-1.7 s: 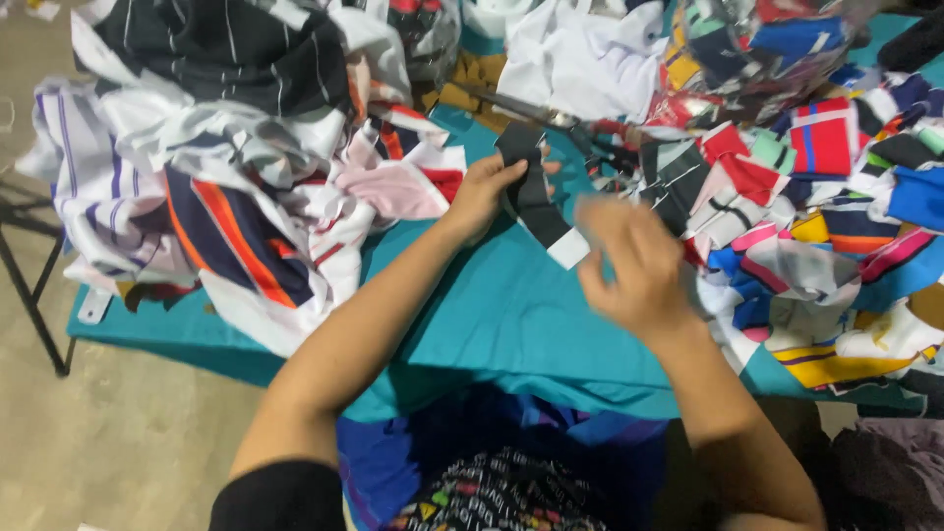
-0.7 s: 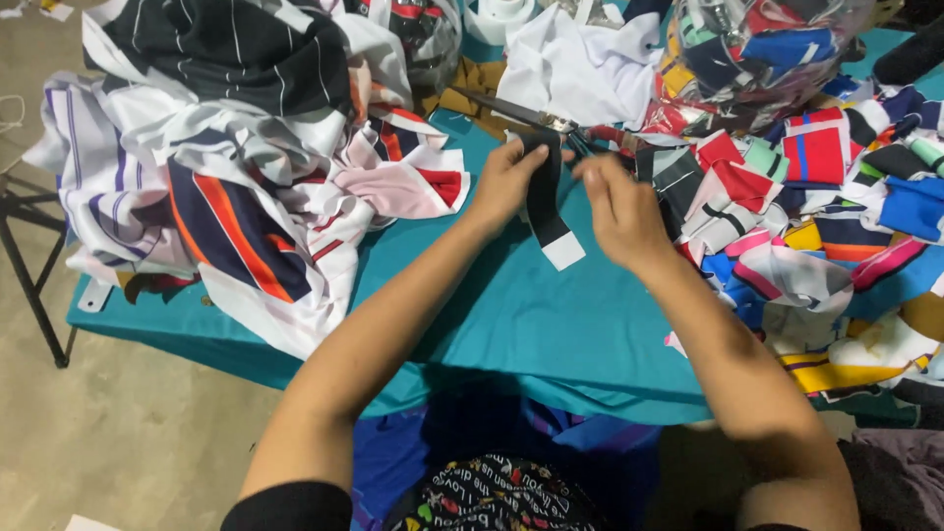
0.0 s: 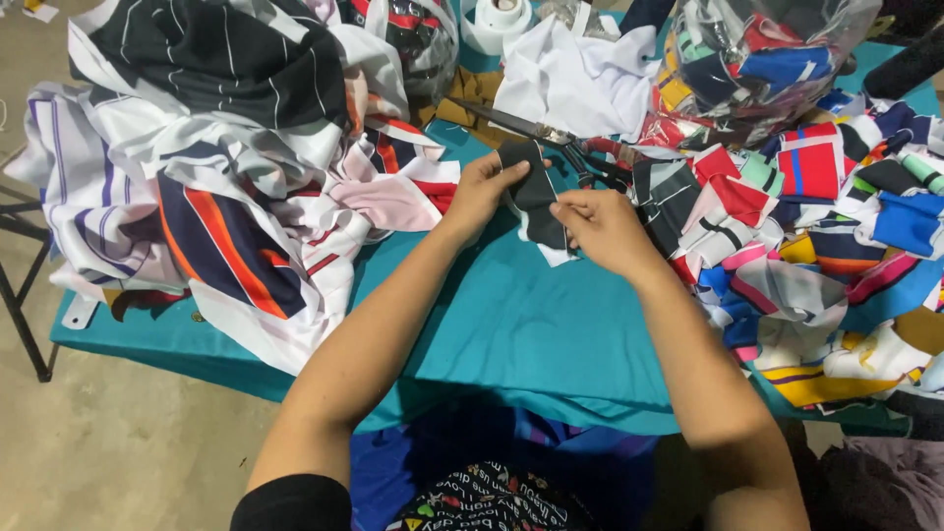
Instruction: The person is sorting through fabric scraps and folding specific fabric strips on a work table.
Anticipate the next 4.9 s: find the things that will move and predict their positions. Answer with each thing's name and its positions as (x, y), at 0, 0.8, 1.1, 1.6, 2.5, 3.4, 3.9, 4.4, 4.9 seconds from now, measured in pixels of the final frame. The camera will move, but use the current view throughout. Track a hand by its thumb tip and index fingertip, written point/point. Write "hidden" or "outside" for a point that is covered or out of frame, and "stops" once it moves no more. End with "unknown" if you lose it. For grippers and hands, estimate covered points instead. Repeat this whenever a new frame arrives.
black fabric strip with white ends: (534, 199) (536, 167) (532, 186) (533, 181) (543, 191) (539, 183) (546, 176) (532, 181) (514, 165)
left hand: (538, 160)/(544, 158) (523, 147)/(554, 168) (519, 160)/(530, 164) (533, 152)/(551, 167) (522, 152)/(504, 156) (532, 168)/(530, 171) (526, 163)/(543, 163) (539, 175)/(537, 124) (530, 181)/(557, 184)
right hand: (560, 210)/(551, 203) (543, 141)/(542, 123) (536, 198)/(551, 174) (538, 202)/(533, 197) (551, 182)/(546, 176) (556, 171)/(557, 170) (569, 168)/(562, 156) (543, 186)/(547, 157) (545, 233)/(516, 209)

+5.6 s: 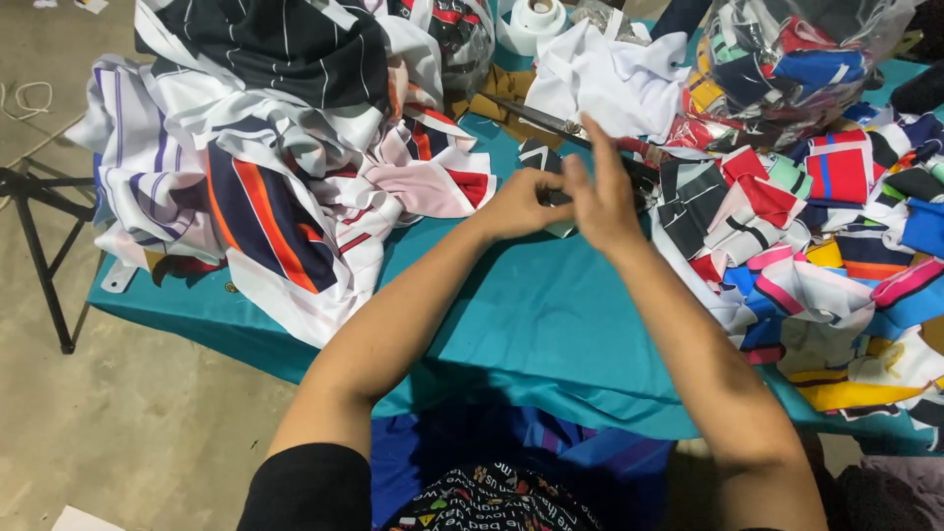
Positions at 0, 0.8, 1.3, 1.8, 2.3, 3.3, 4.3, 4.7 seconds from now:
black fabric strip with white ends: (549, 180) (551, 175) (560, 174) (565, 173) (559, 165) (564, 153) (593, 176) (611, 165)
left hand: (585, 206)/(581, 208) (557, 181)/(572, 152) (567, 184)/(578, 146) (567, 180)/(578, 145) (523, 133)/(533, 107) (523, 144)/(532, 98) (527, 163)/(526, 146) (528, 159)/(533, 156)
right hand: (573, 154)/(583, 117) (597, 182)/(607, 198) (567, 189)/(567, 192) (569, 190)/(570, 189) (591, 195)/(586, 190) (607, 165)/(614, 167) (694, 150)/(693, 142) (734, 142)/(733, 134)

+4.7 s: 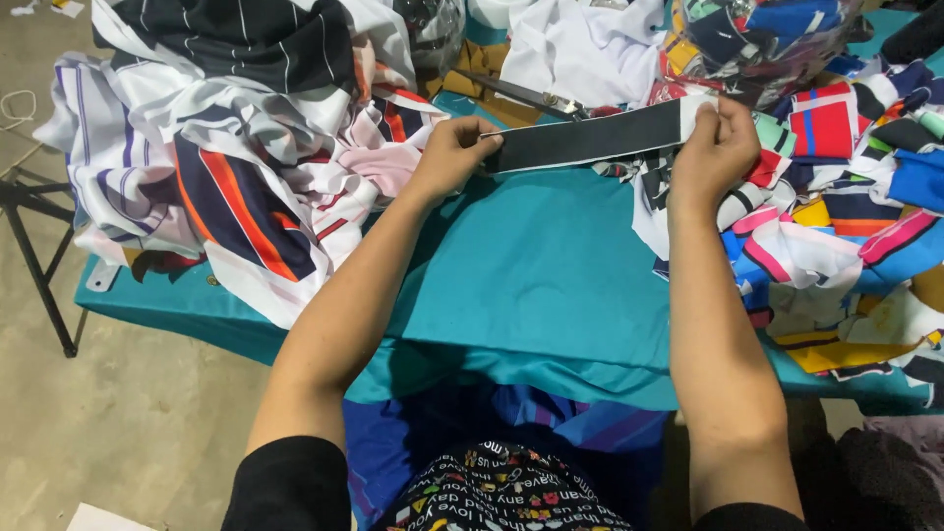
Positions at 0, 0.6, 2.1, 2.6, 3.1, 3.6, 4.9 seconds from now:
black fabric strip with white ends: (587, 140) (573, 160) (580, 188) (561, 177) (560, 165) (579, 217) (687, 334)
left hand: (501, 140)/(506, 136) (485, 159)/(518, 130) (549, 208)/(558, 198) (518, 178)/(513, 160) (529, 179)/(522, 168) (527, 183)/(520, 171) (699, 317)/(724, 314)
right hand: (711, 108)/(710, 100) (657, 119)/(654, 111) (614, 166)/(612, 161) (612, 137)/(610, 134) (596, 129)/(595, 130) (626, 266)/(618, 261) (729, 329)/(724, 330)

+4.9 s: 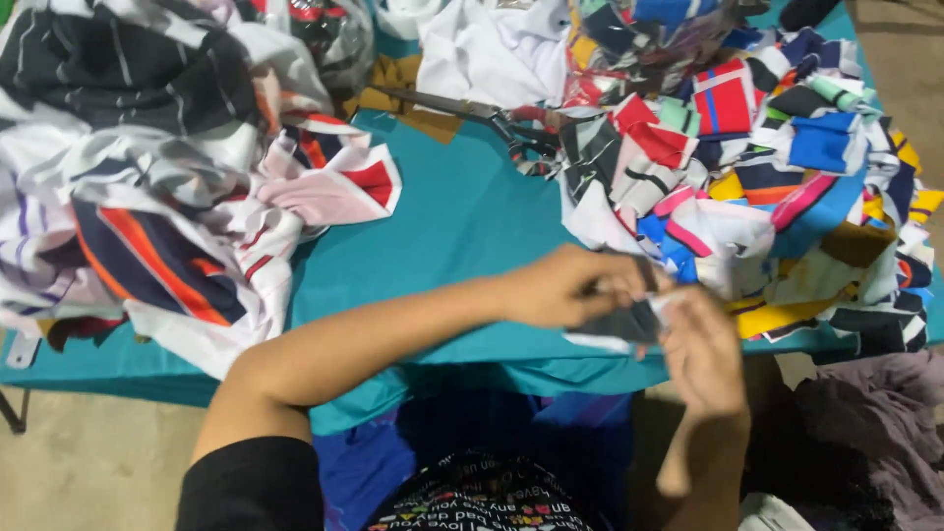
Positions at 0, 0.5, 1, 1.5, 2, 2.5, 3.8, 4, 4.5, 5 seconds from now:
black fabric strip with white ends: (622, 320) (753, 371) (663, 307) (480, 228) (451, 201) (491, 179) (508, 152) (506, 148) (500, 186) (489, 195)
blue, pink and white fabric scrap: (699, 239) (712, 255) (727, 222) (701, 207) stops
left hand: (628, 303)/(649, 297) (667, 285)/(682, 272) (691, 269)/(698, 226) (441, 244)/(433, 245) (388, 235)/(382, 225) (420, 213)/(419, 204) (431, 139)/(429, 137) (430, 148)/(424, 144) (423, 222)/(427, 204) (415, 217)/(421, 202)
right hand: (664, 308)/(659, 310) (734, 321)/(729, 322) (687, 272)/(676, 278) (547, 186)/(539, 196) (536, 146)/(527, 150) (587, 129)/(575, 130) (599, 125)/(588, 122) (613, 122)/(600, 121) (600, 135)/(589, 134) (562, 139)/(555, 138)

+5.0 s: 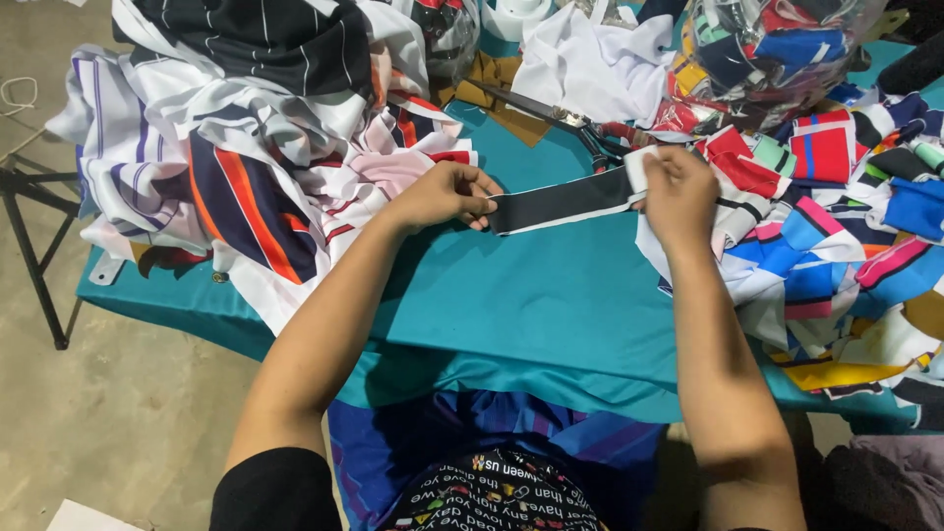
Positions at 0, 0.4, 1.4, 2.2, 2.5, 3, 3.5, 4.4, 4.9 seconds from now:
black fabric strip with white ends: (568, 202) (510, 211) (535, 211) (525, 215) (524, 215) (529, 198) (533, 182) (527, 197) (520, 192)
left hand: (493, 210)/(500, 198) (493, 206)/(502, 194) (496, 204)/(497, 203) (495, 213)/(499, 195) (501, 213)/(502, 193) (492, 194)/(494, 180) (498, 184)/(501, 175) (512, 185)/(505, 199) (511, 186)/(514, 198)
right hand: (650, 160)/(642, 158) (523, 196)/(514, 188) (576, 163)/(603, 198) (552, 193)/(559, 189) (554, 192)/(559, 189) (565, 195)/(560, 179) (566, 181)/(563, 174) (487, 227)/(521, 219) (508, 204)/(524, 215)

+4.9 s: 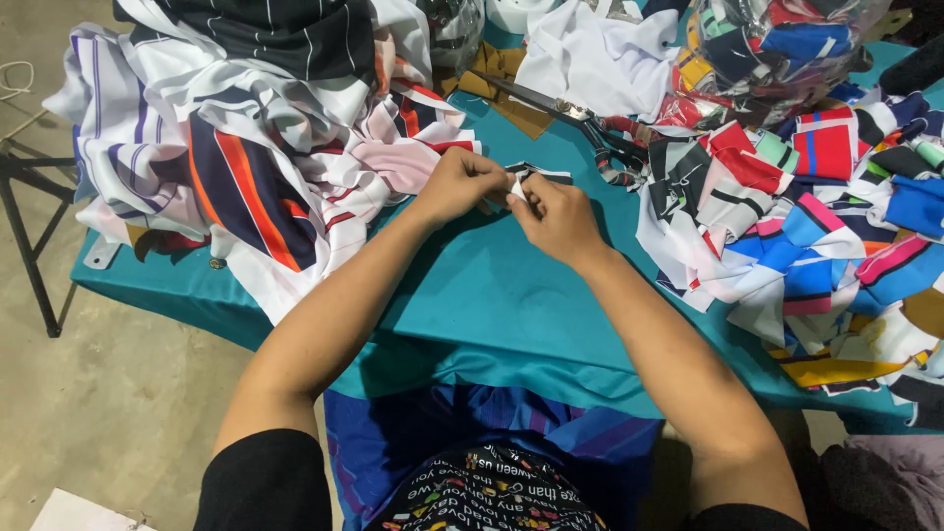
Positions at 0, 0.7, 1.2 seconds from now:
right hand: (511, 195)/(527, 206) (564, 157)/(554, 170) (541, 173)/(532, 187)

